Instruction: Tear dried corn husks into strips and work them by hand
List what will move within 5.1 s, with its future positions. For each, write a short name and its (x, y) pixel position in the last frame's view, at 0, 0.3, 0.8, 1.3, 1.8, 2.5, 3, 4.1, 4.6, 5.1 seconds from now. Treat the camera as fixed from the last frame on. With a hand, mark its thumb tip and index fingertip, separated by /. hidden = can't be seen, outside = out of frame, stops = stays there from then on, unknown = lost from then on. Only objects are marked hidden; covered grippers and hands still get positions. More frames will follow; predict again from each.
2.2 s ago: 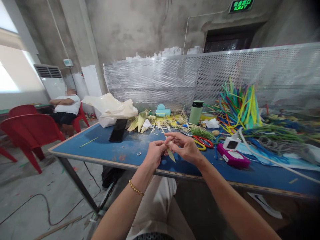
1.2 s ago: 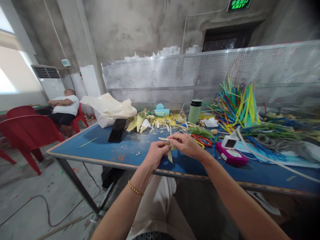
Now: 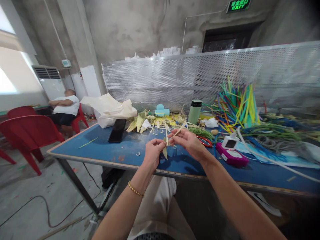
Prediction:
right hand: (174, 136)/(172, 133) (175, 132)/(172, 136) (168, 137)/(166, 140) (169, 136)/(170, 140) (169, 137)/(168, 140) (169, 140)/(170, 144) (169, 140)/(170, 145) (169, 141)/(170, 142) (169, 140)/(170, 144) (171, 141)/(172, 139)

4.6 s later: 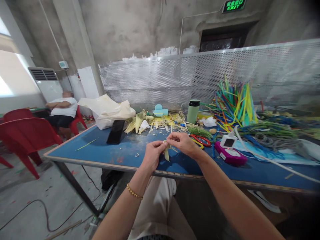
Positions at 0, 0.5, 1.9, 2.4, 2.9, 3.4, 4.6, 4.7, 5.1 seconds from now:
pale yellow corn husk weaving with loose strips: (166, 147) (167, 146) (168, 144) (166, 142) stops
left hand: (170, 143)/(169, 146) (169, 143)/(164, 143) (168, 143)/(164, 144) (166, 142)/(163, 144) (166, 142)/(162, 143) (163, 140)/(159, 142) (168, 143)/(164, 141) stops
right hand: (167, 141)/(169, 144) (170, 141)/(170, 139) (172, 132)/(173, 139) (171, 136)/(170, 137) (170, 139)/(168, 138) (166, 144)/(168, 146) (167, 143)/(169, 144) (167, 143)/(169, 144) (170, 136)/(166, 134)

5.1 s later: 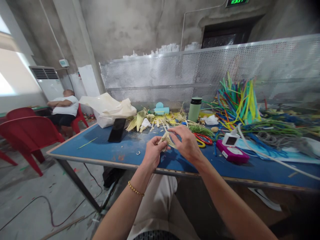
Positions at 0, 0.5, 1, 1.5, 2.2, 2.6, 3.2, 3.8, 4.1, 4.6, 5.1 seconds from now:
pale yellow corn husk weaving with loose strips: (166, 139) (170, 144) (171, 147) (164, 137) (166, 136) (167, 137) (166, 137) (168, 138) (167, 139) (174, 139) (171, 136)
left hand: (170, 142)/(166, 141) (173, 144)/(168, 138) (175, 148)/(172, 138) (167, 140)/(163, 133) (172, 139)/(167, 135) (171, 139)/(167, 135) (171, 136)/(167, 135) (172, 136)/(169, 135) (173, 138)/(171, 136) (176, 139)/(175, 137) (173, 137)/(169, 135)
right hand: (171, 135)/(167, 133) (172, 138)/(173, 141) (170, 142)/(170, 144) (165, 147)/(165, 153) (167, 144)/(168, 147) (168, 148)/(169, 151) (169, 154)/(168, 157) (168, 157)/(168, 160) (177, 143)/(180, 150) (176, 135)/(173, 137) (174, 139)/(177, 144)

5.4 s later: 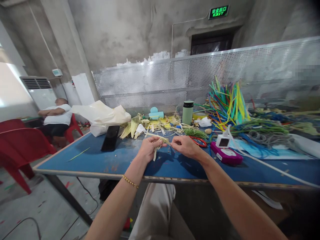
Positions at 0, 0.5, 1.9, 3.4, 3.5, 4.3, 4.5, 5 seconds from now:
pale yellow corn husk weaving with loose strips: (164, 141) (168, 142) (168, 146) (172, 148) (172, 149) (168, 146) stops
left hand: (166, 141)/(162, 140) (170, 144)/(167, 142) (169, 142)/(168, 146) (174, 150)/(172, 156) (174, 151)/(173, 156) (170, 144)/(170, 148) stops
right hand: (173, 144)/(175, 149) (171, 139)/(166, 140) (170, 141)/(172, 144) (170, 139)/(172, 142) (170, 139)/(172, 142) (170, 144)/(170, 145) stops

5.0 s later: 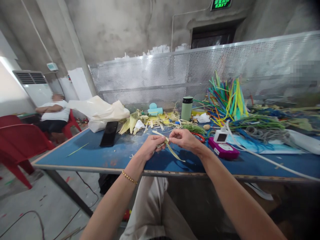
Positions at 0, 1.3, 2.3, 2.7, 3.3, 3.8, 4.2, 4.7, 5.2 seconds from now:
pale yellow corn husk weaving with loose strips: (167, 141) (170, 146) (170, 142) (161, 134) (163, 135) (162, 134) (161, 134) (156, 136) (158, 138)
left hand: (167, 137)/(169, 144) (171, 142)/(164, 152) (170, 142)/(172, 146) (163, 134)/(164, 134) (165, 135)/(163, 138) (163, 134)/(162, 137) (165, 135)/(163, 137) (158, 130)/(156, 131) (160, 131)/(159, 132)
right hand: (169, 140)/(171, 141) (167, 139)/(170, 143) (172, 130)/(172, 134) (170, 132)/(170, 134) (168, 137)/(168, 140) (168, 136)/(169, 139) (168, 135)/(169, 138) (165, 136)/(165, 138) (161, 144)/(163, 148)

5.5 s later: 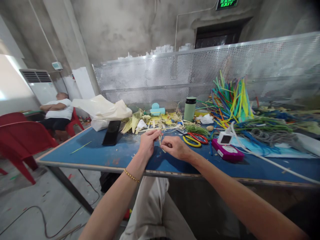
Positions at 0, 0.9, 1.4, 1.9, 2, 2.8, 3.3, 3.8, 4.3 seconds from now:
pale yellow corn husk weaving with loose strips: (160, 139) (166, 136) (167, 136) (171, 139) (173, 140) (172, 141) (172, 141) (168, 140) (168, 140)
left hand: (162, 131)/(161, 132) (168, 137)/(168, 139) (170, 138)/(169, 141) (172, 140)/(170, 144) (173, 142)/(172, 146) (174, 143)/(172, 145) (174, 143)/(172, 146) (170, 138)/(168, 141) (169, 138)/(167, 140)
right hand: (162, 146)/(165, 150) (170, 132)/(171, 138) (170, 133)/(171, 137) (177, 126)/(177, 134) (174, 129)/(175, 135) (170, 135)/(171, 138) (170, 135)/(171, 138) (170, 138)/(171, 140) (171, 139)/(172, 140)

